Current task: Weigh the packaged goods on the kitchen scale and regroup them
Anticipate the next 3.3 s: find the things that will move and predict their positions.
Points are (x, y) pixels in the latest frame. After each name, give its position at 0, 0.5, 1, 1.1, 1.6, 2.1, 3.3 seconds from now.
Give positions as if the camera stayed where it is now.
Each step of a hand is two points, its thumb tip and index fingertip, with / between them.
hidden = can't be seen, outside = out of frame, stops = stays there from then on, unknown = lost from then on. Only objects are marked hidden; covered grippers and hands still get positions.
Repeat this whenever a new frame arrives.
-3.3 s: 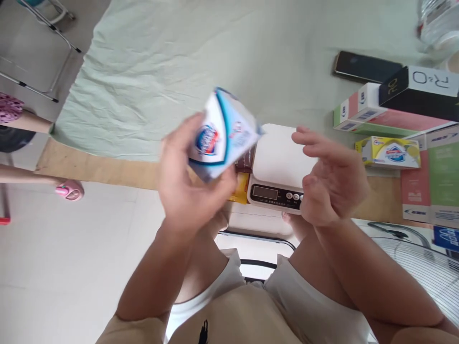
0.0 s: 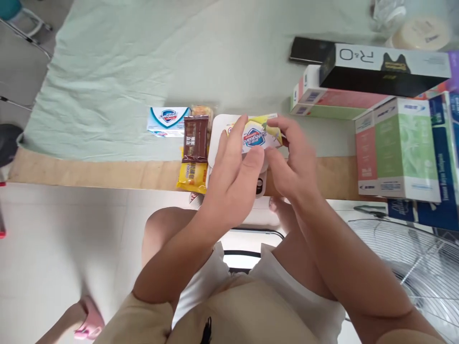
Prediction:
yellow soap box: (255, 136) (238, 139) (199, 133) (169, 132) (149, 148) (157, 149) (157, 145)
right hand: (269, 150)/(265, 126) (270, 158)/(265, 123) (214, 155)/(217, 124) (190, 156)/(188, 125) (188, 152)/(180, 134) (198, 152)/(196, 145) (344, 163)/(331, 158)

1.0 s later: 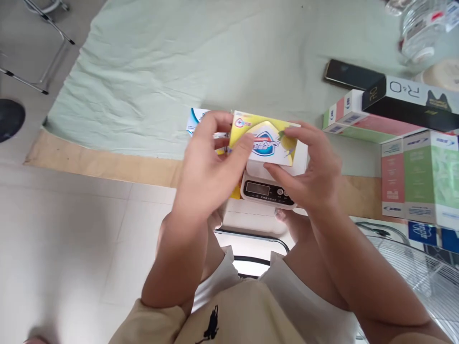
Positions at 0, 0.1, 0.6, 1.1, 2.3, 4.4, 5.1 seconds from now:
yellow soap box: (263, 140) (234, 137) (187, 147) (195, 148) (197, 145) stops
blue toothpaste box: hidden hidden hidden hidden outside hidden (293, 146)
left hand: (243, 127)/(233, 128) (218, 124)/(210, 127) (172, 143)/(168, 139) (181, 144)/(180, 142) (377, 198)/(376, 202) outside (312, 252)/(304, 191)
right hand: (266, 162)/(277, 134) (245, 161)/(251, 132) (235, 156)/(231, 138) (239, 156)/(237, 149) (405, 185)/(392, 179) outside (308, 177)/(310, 155)

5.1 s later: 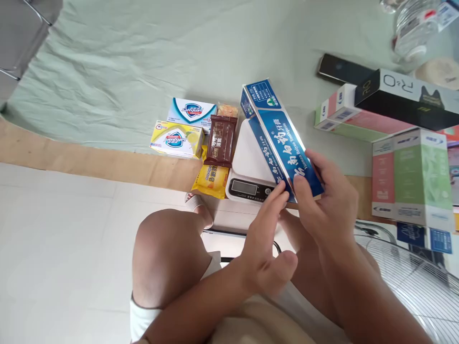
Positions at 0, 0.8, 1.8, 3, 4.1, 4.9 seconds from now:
blue toothpaste box: (280, 141) (290, 127) (154, 168) (148, 164) (143, 157) (143, 157)
blue toothpaste box: (423, 236) (423, 236) hidden hidden (446, 186) outside
left hand: (296, 262)/(291, 192) (107, 243)/(145, 188) (92, 159)/(73, 153) unknown
right hand: (296, 177)/(299, 153) (299, 176)/(310, 143) (185, 189)/(178, 170) (194, 192)/(193, 183) (440, 222)/(436, 213) outside

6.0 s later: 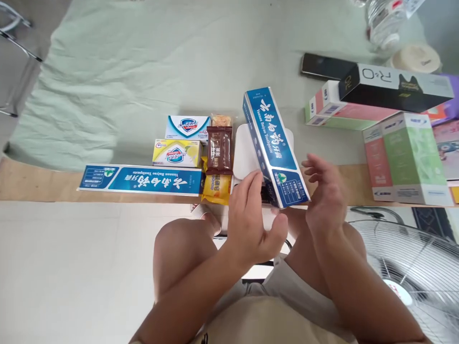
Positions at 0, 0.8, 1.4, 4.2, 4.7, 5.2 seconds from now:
blue toothpaste box: (274, 146) (269, 148) hidden (133, 171) stops
green and white toothpaste box: (417, 159) (417, 159) (417, 159) (417, 159) (431, 149) (435, 109)
left hand: (284, 216)/(267, 171) (282, 224)/(274, 178) (22, 204)/(43, 186) (431, 210)/(418, 193) outside/(442, 154) outside/(439, 174)
right hand: (324, 179)/(301, 158) (266, 199)/(282, 170) unknown

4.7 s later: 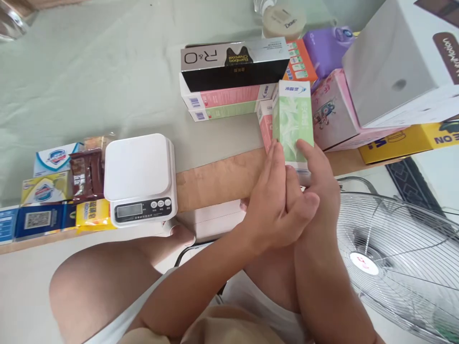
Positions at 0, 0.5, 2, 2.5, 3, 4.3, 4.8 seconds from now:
green and white toothpaste box: (294, 129) (166, 110) hidden outside outside outside outside
left hand: (316, 192)/(288, 135) (182, 318)/(92, 210) unknown
right hand: (289, 167)/(293, 141) (169, 230)/(146, 200) unknown

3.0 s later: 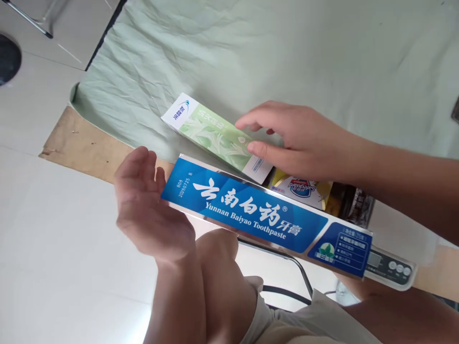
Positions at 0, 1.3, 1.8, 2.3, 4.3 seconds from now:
right hand: (240, 147)/(228, 135) outside outside outside outside

